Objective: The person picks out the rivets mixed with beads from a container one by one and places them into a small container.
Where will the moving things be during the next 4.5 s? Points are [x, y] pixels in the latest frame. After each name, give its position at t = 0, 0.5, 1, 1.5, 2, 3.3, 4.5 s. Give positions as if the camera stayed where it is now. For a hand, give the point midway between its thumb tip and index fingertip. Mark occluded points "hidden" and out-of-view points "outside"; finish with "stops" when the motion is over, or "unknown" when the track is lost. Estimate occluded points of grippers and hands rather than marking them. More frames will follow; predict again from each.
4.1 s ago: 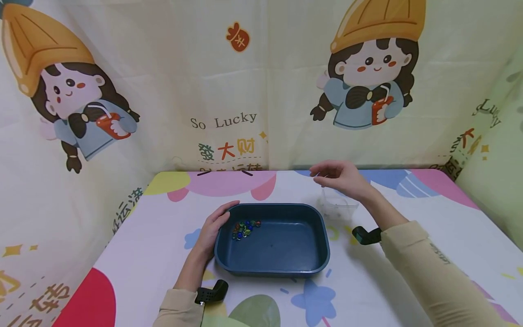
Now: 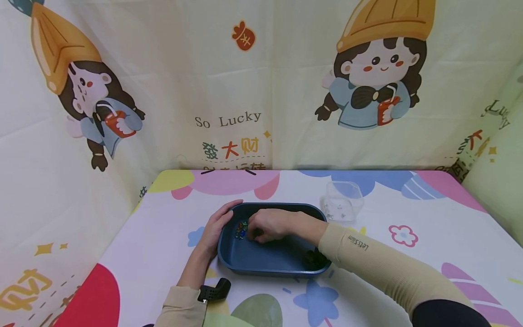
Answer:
small silver rivet: hidden [248, 230] [249, 211] [264, 194] [296, 177] [341, 185] hidden
right hand: [251, 244] [248, 234] [249, 215] [264, 197] [296, 180] [343, 188] [300, 177]

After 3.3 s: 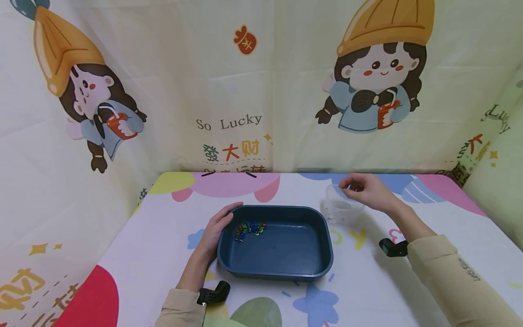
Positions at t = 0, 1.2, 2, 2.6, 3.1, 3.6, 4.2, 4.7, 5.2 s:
right hand: [344, 191] [301, 180] [272, 188] [257, 205] [252, 226] [254, 235] [255, 240] [257, 244] [255, 240]

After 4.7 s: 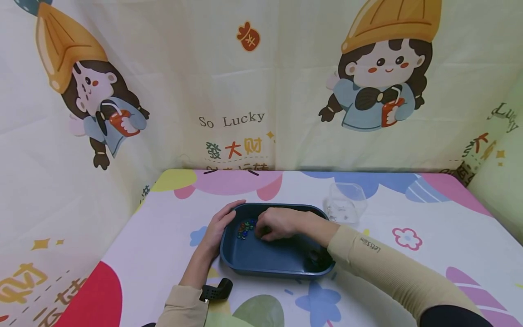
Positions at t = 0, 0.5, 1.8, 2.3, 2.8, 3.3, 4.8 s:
small silver rivet: hidden hidden [271, 189] [296, 182] [325, 184] [340, 184] hidden
right hand: [259, 242] [258, 238] [271, 192] [298, 184] [326, 185] [341, 186] [304, 178]

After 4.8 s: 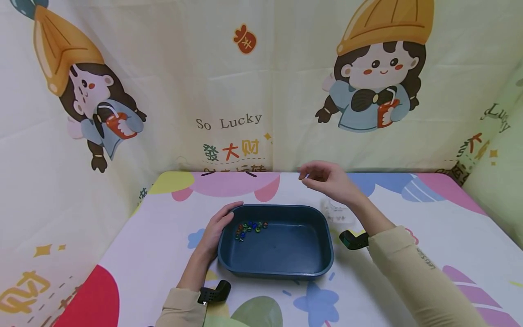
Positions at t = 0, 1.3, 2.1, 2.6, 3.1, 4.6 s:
right hand: [301, 178] [247, 211] [242, 239] [241, 245] [245, 247] [255, 246]

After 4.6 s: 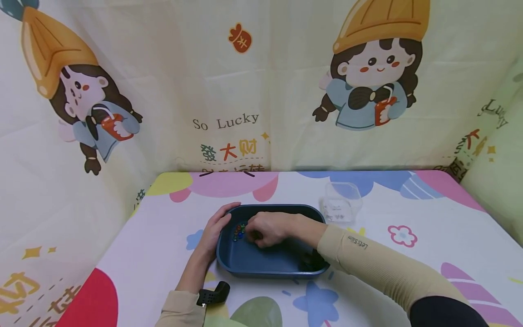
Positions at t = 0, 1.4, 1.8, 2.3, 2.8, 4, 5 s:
small silver rivet: hidden [246, 217] [253, 202] [272, 193] [295, 185] [336, 188] hidden
right hand: [253, 246] [245, 220] [253, 204] [271, 195] [295, 187] [338, 187] unknown

